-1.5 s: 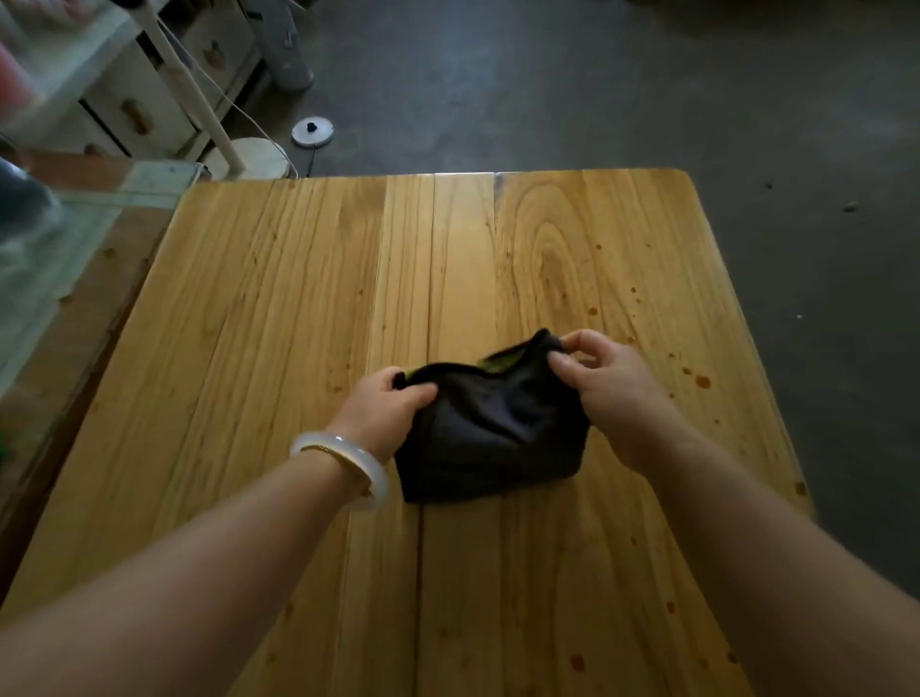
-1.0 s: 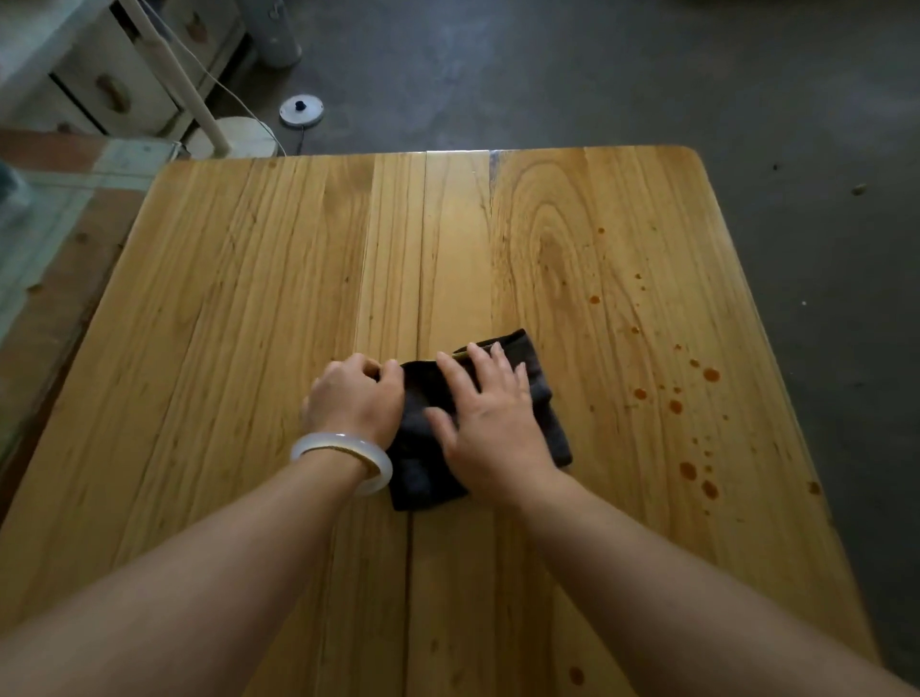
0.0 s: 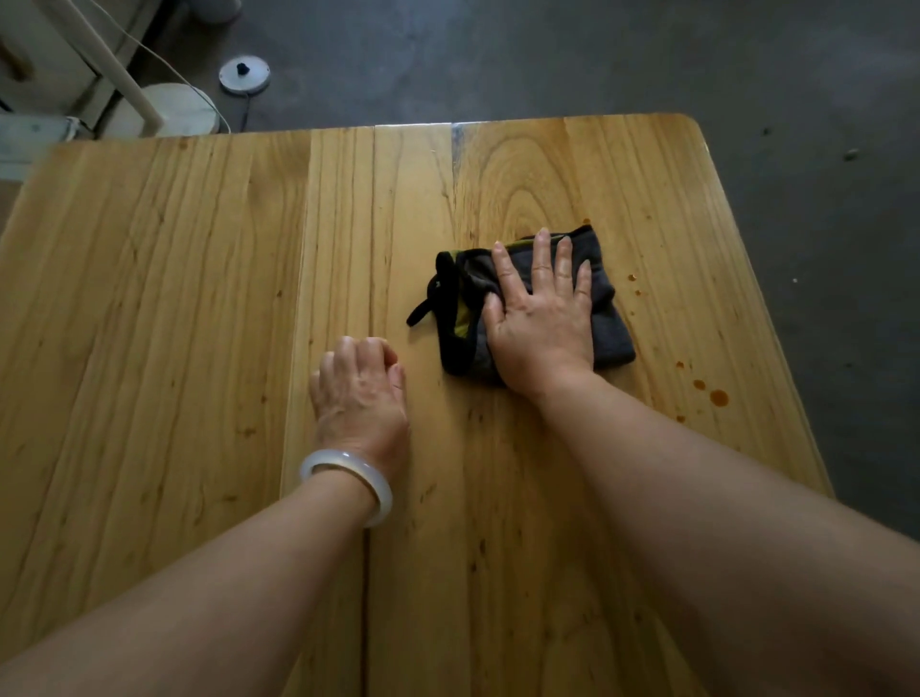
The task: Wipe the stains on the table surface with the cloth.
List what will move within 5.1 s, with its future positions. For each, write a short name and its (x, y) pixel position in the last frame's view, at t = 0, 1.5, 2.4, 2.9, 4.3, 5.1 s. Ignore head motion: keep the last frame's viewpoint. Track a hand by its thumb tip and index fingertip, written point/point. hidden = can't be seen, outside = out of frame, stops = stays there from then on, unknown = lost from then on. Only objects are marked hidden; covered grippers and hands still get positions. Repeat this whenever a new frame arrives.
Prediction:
dark gray and yellow cloth: (532, 305) (504, 255) (603, 273) (550, 409) (594, 348) (611, 318)
right hand: (493, 291)/(502, 237) (463, 242)/(458, 200) (571, 255)/(580, 208) (509, 407)/(519, 343) (536, 332)/(565, 274) (552, 300)/(582, 247)

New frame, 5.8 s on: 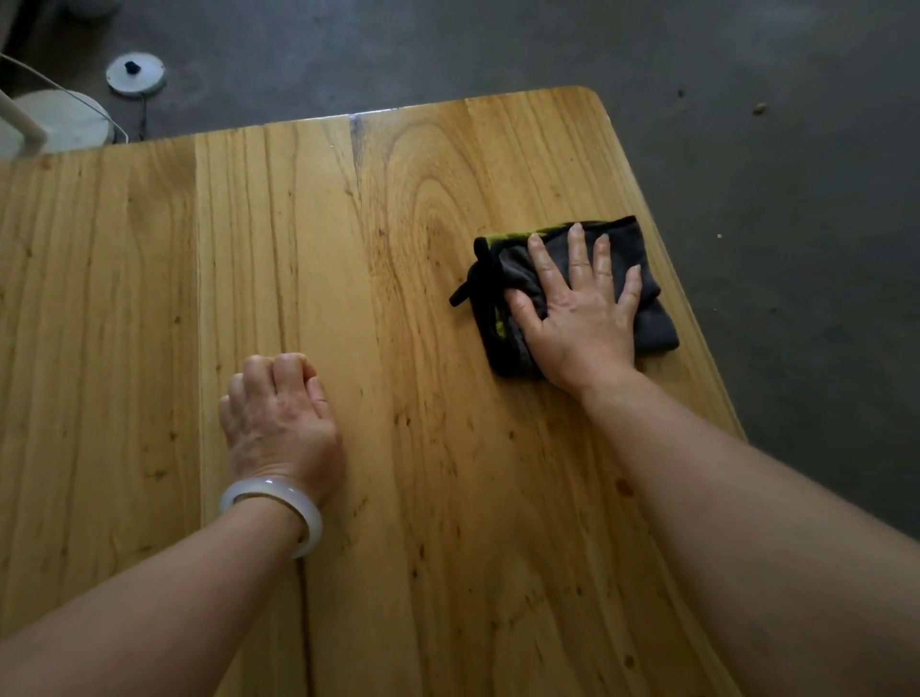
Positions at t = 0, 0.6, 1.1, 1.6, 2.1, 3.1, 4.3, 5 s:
dark gray and yellow cloth: (572, 297) (568, 425) (570, 320) (570, 279) (596, 456) (620, 370) (661, 543) (677, 423)
left hand: (311, 380)/(308, 381) (308, 377)/(301, 376) (308, 380)/(302, 379) (308, 378)/(306, 379) (308, 374)/(300, 371) (306, 375)/(300, 373) (464, 524)/(457, 518) (463, 524)/(461, 519)
right hand: (515, 288)/(538, 233) (504, 411)/(540, 343) (509, 308)/(539, 251) (512, 271)/(536, 219) (536, 438)/(564, 373) (558, 359)/(584, 300) (589, 520)/(621, 447) (617, 403)/(649, 345)

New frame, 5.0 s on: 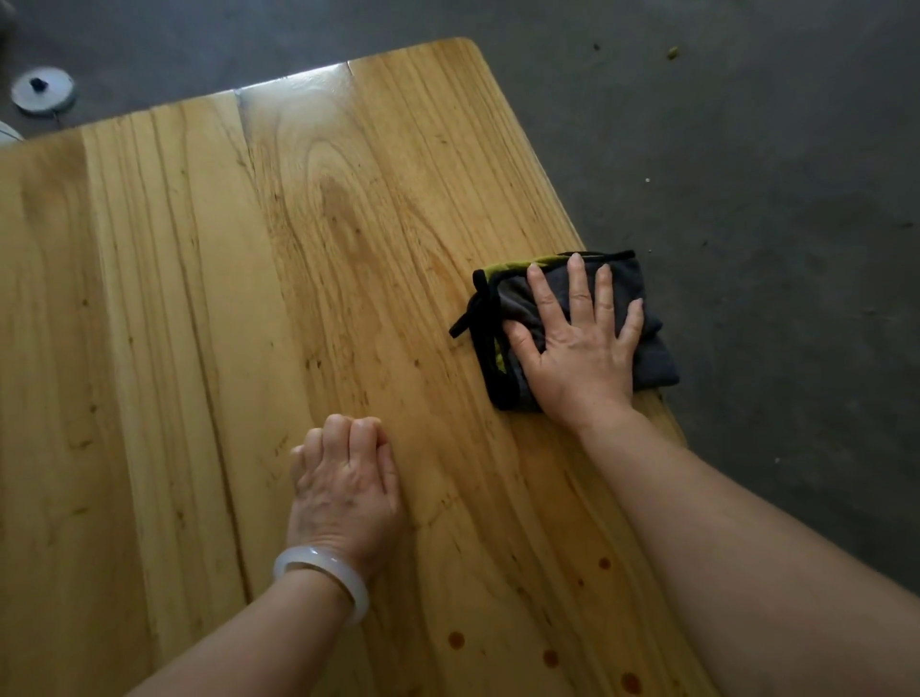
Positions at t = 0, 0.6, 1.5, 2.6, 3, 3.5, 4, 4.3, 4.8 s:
dark gray and yellow cloth: (569, 331) (553, 477) (517, 418) outside (266, 651) (189, 530) outside outside outside
left hand: (380, 445)/(381, 444) (379, 435)/(380, 432) (378, 436)/(375, 425) outside outside outside outside outside outside
right hand: (513, 321)/(538, 264) (489, 460)/(522, 395) (454, 421)/(471, 351) outside/(382, 603) (184, 675)/(192, 579) (105, 556)/(114, 476) outside/(40, 684) outside outside

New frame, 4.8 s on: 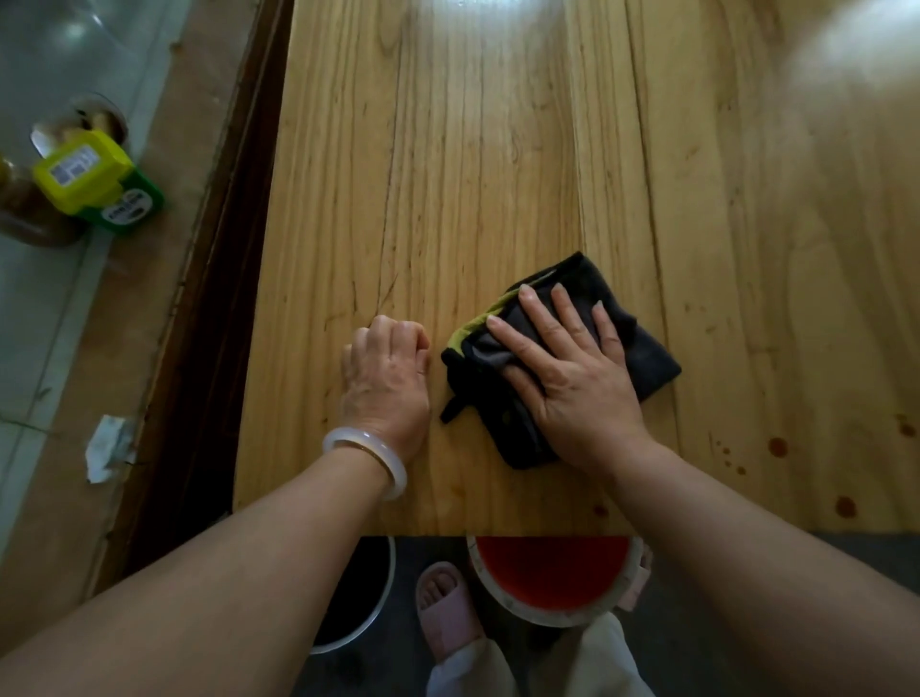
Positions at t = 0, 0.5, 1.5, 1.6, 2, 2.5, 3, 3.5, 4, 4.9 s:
dark gray and yellow cloth: (558, 359) (553, 280) (572, 332) (579, 340) (579, 373) (495, 430) (611, 431) (712, 427) (743, 443) (752, 282)
left hand: (415, 349)/(418, 351) (419, 348)/(421, 349) (416, 350)/(419, 353) (417, 350)/(418, 351) (412, 349)/(416, 352) (418, 351)/(418, 352) (417, 351)/(420, 353) (407, 350)/(414, 350) (622, 362)/(606, 358) (663, 351)/(644, 347)
right hand: (507, 364)/(499, 315) (485, 350)/(518, 299) (552, 330)/(541, 271) (506, 353)/(485, 292) (518, 348)/(544, 283) (438, 444)/(435, 369) (562, 431)/(546, 369) (666, 401)/(676, 337) (692, 446)/(676, 384) (716, 258)/(709, 201)

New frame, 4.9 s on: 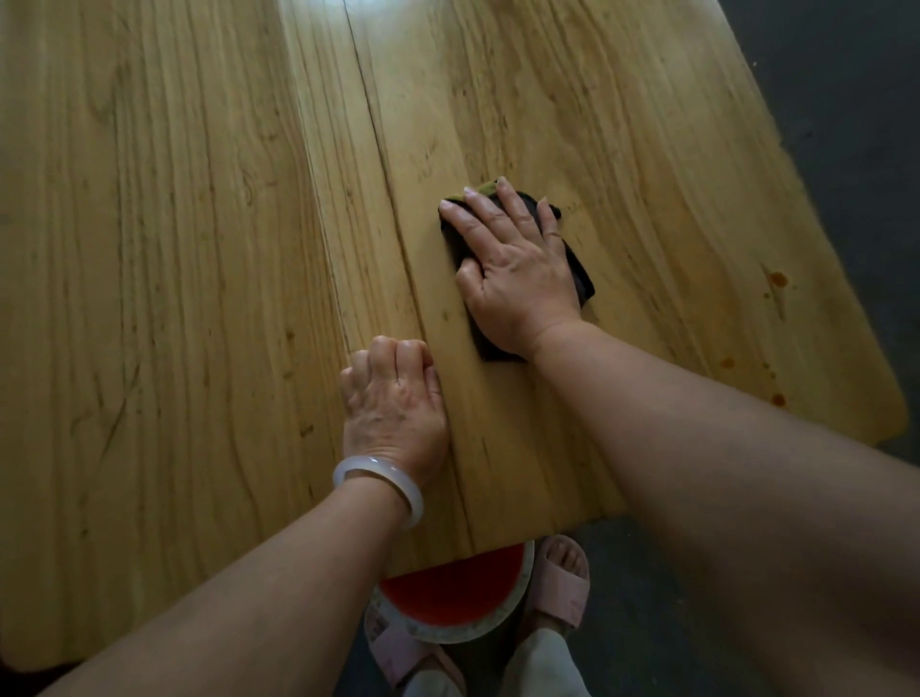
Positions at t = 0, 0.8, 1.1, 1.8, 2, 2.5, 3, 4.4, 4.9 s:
dark gray and yellow cloth: (515, 270) (555, 412) (560, 328) (586, 361) (594, 420) (652, 365) (675, 285) (747, 274) (783, 294)
left hand: (427, 368)/(422, 363) (426, 368)/(421, 368) (427, 369)/(424, 369) (428, 371)/(422, 370) (428, 371)/(421, 370) (427, 369)/(422, 371) (429, 371)/(422, 370) (558, 326)/(546, 324) (564, 327)/(547, 326)
right hand: (468, 257)/(449, 198) (501, 404)/(488, 339) (510, 318)/(496, 256) (538, 347)/(534, 278) (541, 411)/(533, 343) (605, 357)/(583, 295) (629, 262)/(629, 198) (704, 254)/(692, 196) (735, 274)/(732, 215)

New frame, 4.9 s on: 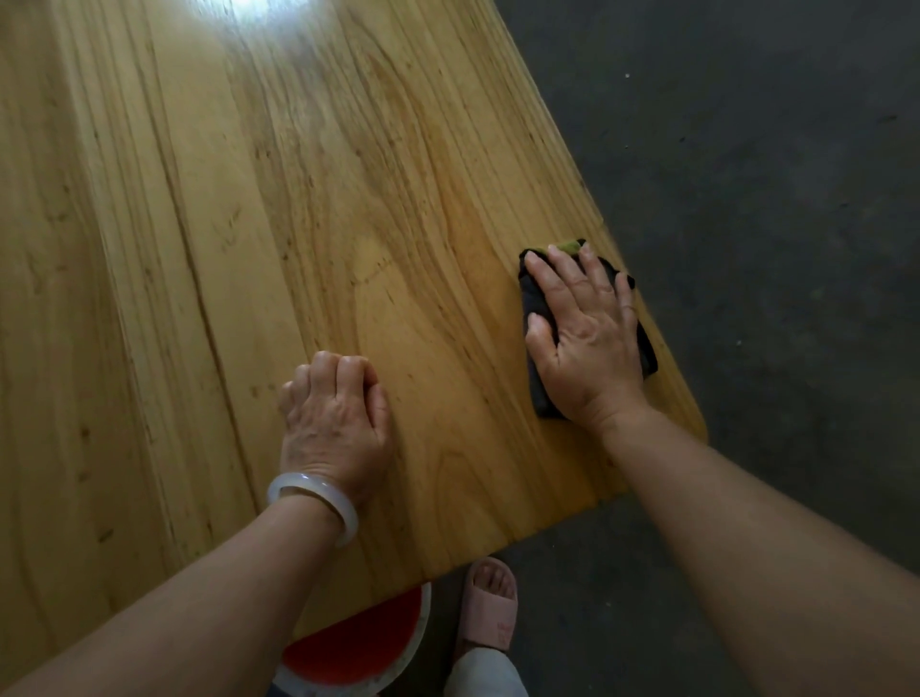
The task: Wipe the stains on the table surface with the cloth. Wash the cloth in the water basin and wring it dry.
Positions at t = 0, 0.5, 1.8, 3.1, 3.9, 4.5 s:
dark gray and yellow cloth: (585, 329) (602, 400) (215, 497) outside outside outside
left hand: (376, 387)/(368, 384) (375, 387)/(368, 383) (63, 562)/(59, 540) outside outside outside
right hand: (538, 314)/(534, 255) (536, 392)/(560, 326) (149, 506)/(141, 436) outside outside outside

